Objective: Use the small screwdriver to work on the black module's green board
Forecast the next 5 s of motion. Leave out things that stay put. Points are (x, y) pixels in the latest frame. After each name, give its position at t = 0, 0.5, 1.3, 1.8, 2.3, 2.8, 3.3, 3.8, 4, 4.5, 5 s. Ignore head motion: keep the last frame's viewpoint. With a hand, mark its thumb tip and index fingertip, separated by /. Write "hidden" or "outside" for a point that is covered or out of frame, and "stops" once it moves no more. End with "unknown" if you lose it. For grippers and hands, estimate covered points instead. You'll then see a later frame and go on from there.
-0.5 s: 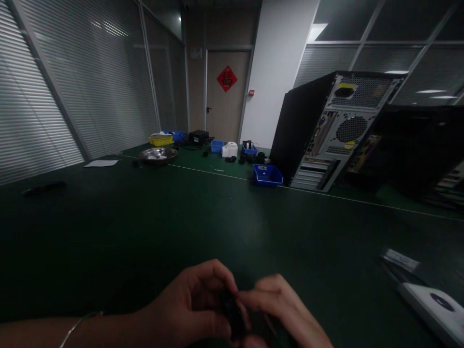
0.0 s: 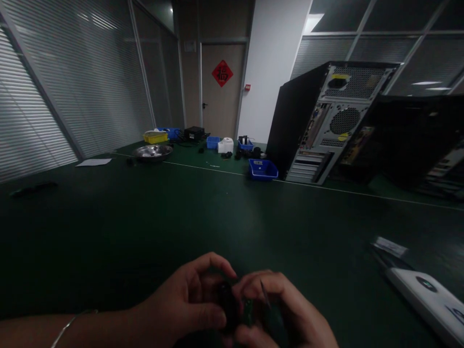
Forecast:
small black plastic module housing: (228, 305) (226, 308) (227, 303) (227, 305) (221, 290) (212, 266) (218, 269) (211, 271) (212, 274) stops
small green circuit board: hidden hidden (234, 312) (233, 312) (228, 296) (224, 282) (220, 269) (214, 272) stops
small screwdriver with green-black handle: hidden hidden (263, 323) (257, 328) (261, 308) (256, 282) (253, 301) (252, 305) (252, 308) (253, 308) (254, 304)
left hand: (229, 325)/(233, 283) (231, 324)/(235, 284) (235, 320)/(232, 288) (238, 330)/(233, 295) (233, 304)/(232, 282) (216, 262)/(232, 261) (217, 266)/(233, 265) (221, 284)/(230, 273) (220, 289)/(230, 277) (225, 292)/(230, 277) (225, 289)/(230, 274)

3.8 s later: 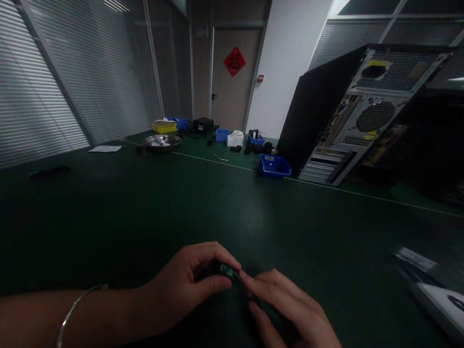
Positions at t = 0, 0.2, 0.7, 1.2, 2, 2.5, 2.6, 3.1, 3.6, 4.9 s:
small black plastic module housing: (223, 270) (224, 273) (225, 277) (227, 274) (228, 265) (234, 269) (233, 275) (231, 270) (228, 275) (231, 279)
small green circuit board: (226, 271) (227, 275) (227, 276) (228, 273) (233, 267) (236, 264) (233, 271) stops
small screwdriver with green-black handle: (267, 310) (267, 313) (268, 313) (268, 309) (271, 301) (268, 308) (269, 308) (272, 310) (269, 316) (279, 299)
left hand: (233, 284)/(243, 274) (232, 289)/(243, 277) (238, 293)/(243, 277) (239, 291)/(243, 274) (238, 274)/(238, 260) (234, 261)/(237, 254) (238, 275)/(238, 257) (236, 281)/(240, 265) (234, 287)/(238, 273) (234, 279)/(237, 275)
right hand: (257, 309)/(233, 280) (256, 309)/(232, 283) (258, 308)/(237, 288) (256, 310)/(237, 292) (261, 306)/(242, 268) (257, 312)/(238, 273) (258, 311)/(238, 274) (262, 308)/(243, 280) (259, 309)/(235, 290) (263, 295)/(247, 268)

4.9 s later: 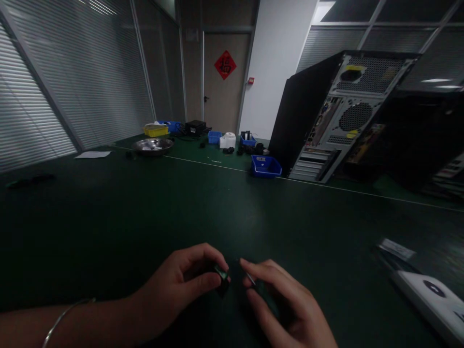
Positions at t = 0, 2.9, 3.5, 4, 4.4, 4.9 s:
small black plastic module housing: (221, 280) (230, 308) (223, 288) (222, 283) (217, 274) (219, 273)
small green circuit board: (221, 275) (235, 320) (226, 300) (220, 286) (215, 275) (217, 270)
left hand: (224, 280)/(228, 276) (239, 346)/(243, 303) (229, 291)/(230, 276) (227, 284)/(228, 271) (227, 286)/(236, 267) (225, 282)/(230, 271)

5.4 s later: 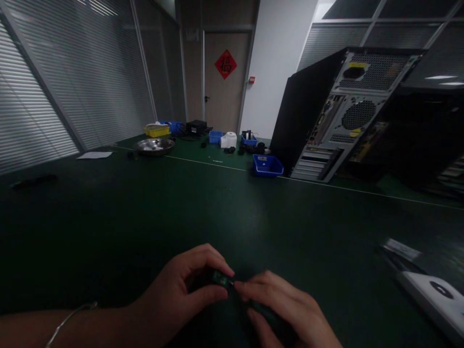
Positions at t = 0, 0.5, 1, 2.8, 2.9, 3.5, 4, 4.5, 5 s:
small black plastic module housing: (220, 280) (220, 283) (221, 273) (231, 266) (241, 260) (236, 256) (231, 252) (234, 259) (235, 258)
small green circuit board: (220, 279) (222, 284) (220, 271) (232, 264) (241, 256) (239, 254) (234, 252) (236, 260) (237, 258)
small screwdriver with green-black handle: (266, 314) (267, 319) (265, 313) hidden hidden hidden (275, 285) (275, 289) (277, 290)
left hand: (228, 293)/(234, 281) (231, 304)/(235, 283) (231, 289)/(235, 274) (248, 277)/(250, 266) (241, 263)/(253, 250) (248, 275)/(246, 251) (245, 270)/(244, 253) (245, 272)/(249, 256) (247, 273)/(249, 256)

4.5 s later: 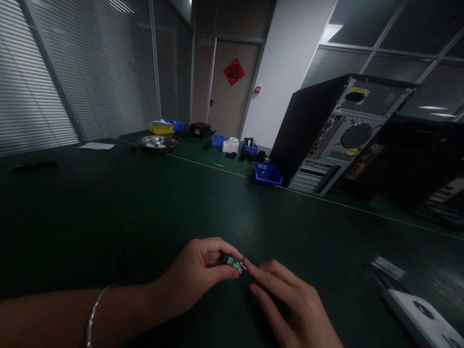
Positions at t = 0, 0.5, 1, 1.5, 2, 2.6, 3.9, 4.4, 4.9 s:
left hand: (241, 276)/(246, 261) (243, 277)/(246, 261) (244, 277)/(246, 259) (243, 278)/(246, 261) (243, 275)/(246, 258) (240, 266)/(237, 255) (240, 269)/(252, 254) (239, 269)/(244, 258) (241, 274)/(246, 262)
right hand: (257, 290)/(236, 267) (257, 292)/(240, 269) (256, 290)/(240, 270) (256, 292)/(239, 273) (256, 293)/(237, 274) (258, 288)/(247, 265) (256, 290)/(242, 263) (256, 290)/(240, 273) (258, 291)/(243, 275)

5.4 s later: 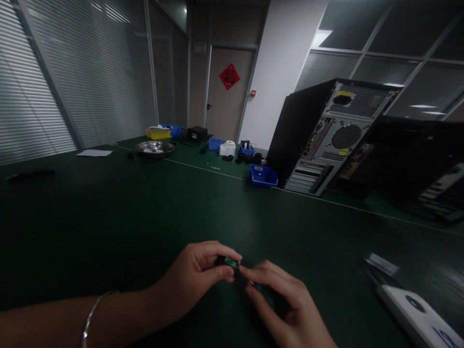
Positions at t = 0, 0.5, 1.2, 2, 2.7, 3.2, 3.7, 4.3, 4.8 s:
small black plastic module housing: (228, 264) (229, 267) (230, 268) (227, 297) (234, 283) (237, 276) (235, 267) (234, 284) (235, 285)
small green circuit board: (231, 263) (234, 266) (234, 268) (239, 294) hidden hidden (252, 274) hidden hidden
small screwdriver with green-black handle: (266, 294) (267, 295) (266, 294) (267, 282) (263, 289) (271, 283) (275, 278) (267, 289) (267, 293)
left hand: (236, 276)/(243, 262) (238, 272)/(243, 263) (239, 274)/(243, 266) (235, 280)/(239, 284) (238, 308)/(245, 279) (245, 303)/(249, 266) (240, 285)/(251, 261) (241, 271)/(245, 265) (247, 282)/(250, 276)
right hand: (251, 290)/(236, 276) (250, 289)/(235, 275) (251, 290)/(235, 276) (252, 280)/(245, 266) (251, 290)/(245, 291) (251, 277)/(248, 277) (255, 272)/(252, 269) (249, 287)/(246, 289) (253, 291)/(245, 293)

